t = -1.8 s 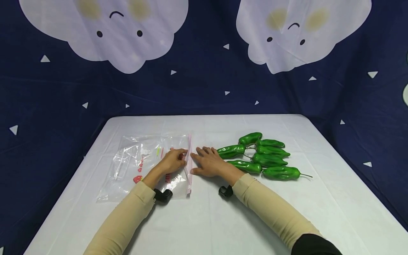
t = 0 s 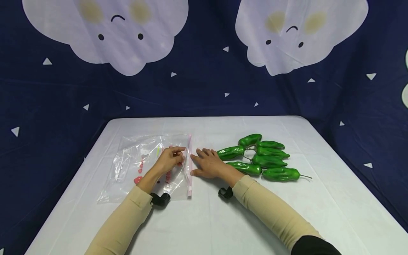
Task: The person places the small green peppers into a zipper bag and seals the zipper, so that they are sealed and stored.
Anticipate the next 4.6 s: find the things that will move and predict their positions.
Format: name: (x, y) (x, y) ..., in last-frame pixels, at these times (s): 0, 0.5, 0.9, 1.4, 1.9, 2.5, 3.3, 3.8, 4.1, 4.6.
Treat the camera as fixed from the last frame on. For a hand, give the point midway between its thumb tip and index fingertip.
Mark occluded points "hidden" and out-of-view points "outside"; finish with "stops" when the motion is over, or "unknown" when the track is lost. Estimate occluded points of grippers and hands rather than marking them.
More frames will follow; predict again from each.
left hand: (185, 154) (185, 152) (185, 152) (183, 151) (181, 151) (179, 150) (177, 147) (174, 146) (172, 146) (171, 146)

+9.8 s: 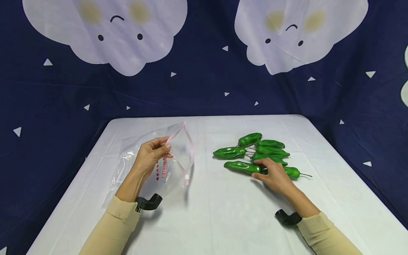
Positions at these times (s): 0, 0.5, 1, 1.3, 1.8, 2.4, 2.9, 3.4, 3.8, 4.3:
clear zipper bag with pink seal: (153, 165) (154, 165) (155, 164) (157, 164) (158, 164) (160, 164) (162, 163) (164, 163) stops
small green pepper: (244, 167) (244, 168) (242, 166) (240, 164) (232, 156) (217, 152) (209, 150) (204, 151) (201, 151) (198, 151)
left hand: (171, 143) (172, 142) (173, 142) (174, 142) (175, 141) (177, 140) (179, 140) stops
right hand: (254, 169) (255, 169) (254, 168) (253, 165) (245, 158) (229, 153) (220, 150) (215, 150) (211, 149) (205, 149)

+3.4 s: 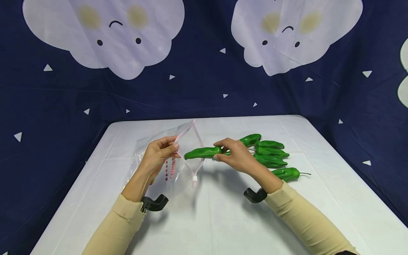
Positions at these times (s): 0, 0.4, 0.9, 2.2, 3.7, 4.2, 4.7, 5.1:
clear zipper bag with pink seal: (164, 166) (165, 165) (167, 164) (171, 163) (175, 158) stops
small green pepper: (203, 153) (200, 153) (197, 153) (185, 154) (168, 165) (165, 166) (163, 166) (161, 166)
left hand: (179, 142) (180, 142) (181, 142) (183, 140) (178, 136) (177, 134) stops
right hand: (214, 151) (210, 151) (205, 151) (192, 150) (221, 144) (247, 151) (264, 158) (273, 164)

